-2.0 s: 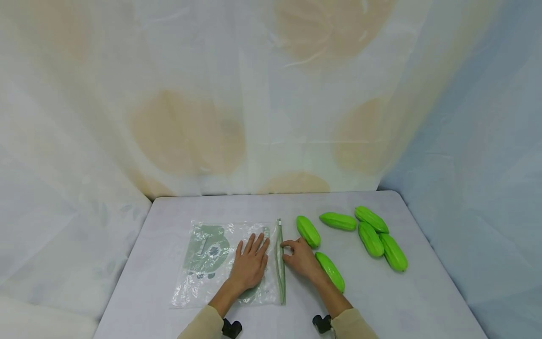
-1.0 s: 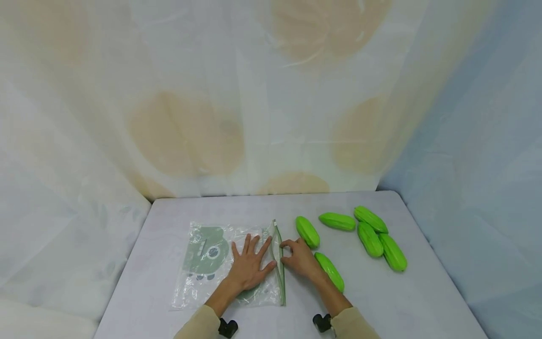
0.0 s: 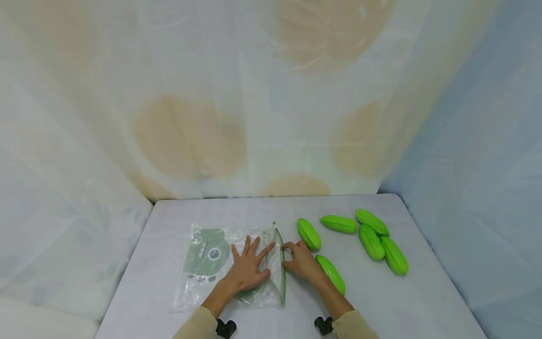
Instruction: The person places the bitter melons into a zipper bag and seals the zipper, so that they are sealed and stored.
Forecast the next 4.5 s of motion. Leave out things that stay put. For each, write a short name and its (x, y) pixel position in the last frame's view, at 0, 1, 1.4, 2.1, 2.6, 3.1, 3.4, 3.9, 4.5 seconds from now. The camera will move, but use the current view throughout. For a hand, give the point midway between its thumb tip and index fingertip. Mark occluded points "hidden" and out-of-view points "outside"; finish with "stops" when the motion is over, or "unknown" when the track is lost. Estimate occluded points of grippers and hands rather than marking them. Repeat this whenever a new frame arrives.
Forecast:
left hand: (273, 256) (271, 256) (263, 249) (250, 249) (259, 246) (258, 246) (256, 243) (251, 246) (249, 246)

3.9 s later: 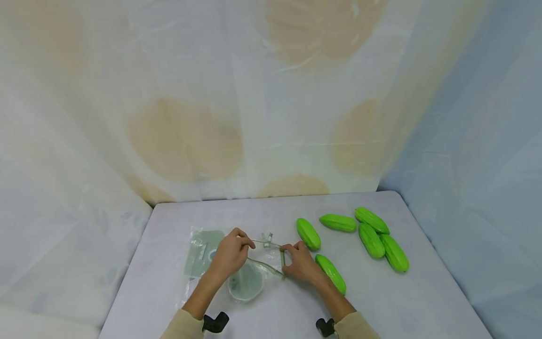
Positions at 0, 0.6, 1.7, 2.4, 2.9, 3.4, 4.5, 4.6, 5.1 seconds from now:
left hand: (251, 246) (249, 247) (257, 255) (255, 251) (260, 253) (261, 252) (262, 252) (258, 251) (246, 249)

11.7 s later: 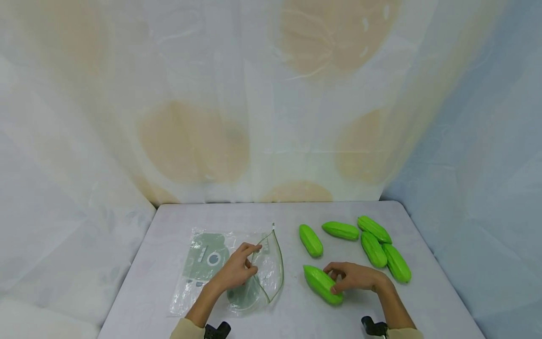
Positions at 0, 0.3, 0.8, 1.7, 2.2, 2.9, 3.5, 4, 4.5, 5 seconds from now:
green bitter melon: (323, 284) (317, 278) (303, 259) (284, 260) (280, 262) (277, 264) (275, 264) (274, 264) (273, 264) (269, 265)
right hand: (327, 281) (321, 274) (309, 259) (290, 259) (283, 259) (281, 261) (280, 262) (279, 261) (278, 262) (275, 263)

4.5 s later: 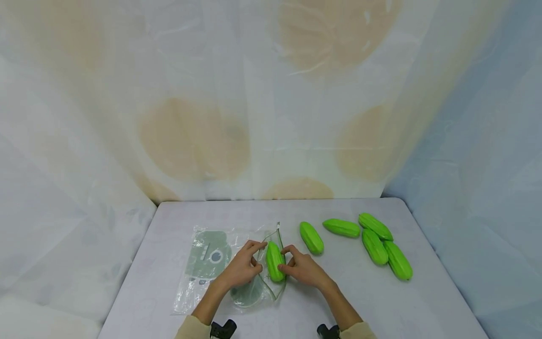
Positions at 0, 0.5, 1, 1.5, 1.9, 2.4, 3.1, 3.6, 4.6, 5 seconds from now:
green bitter melon: (275, 262) (272, 263) (269, 262) (267, 262) (266, 263) (264, 263) (261, 264) stops
right hand: (281, 260) (277, 261) (275, 262) (273, 263) (272, 263) (271, 265) (270, 265) (278, 259) (300, 237) (309, 232)

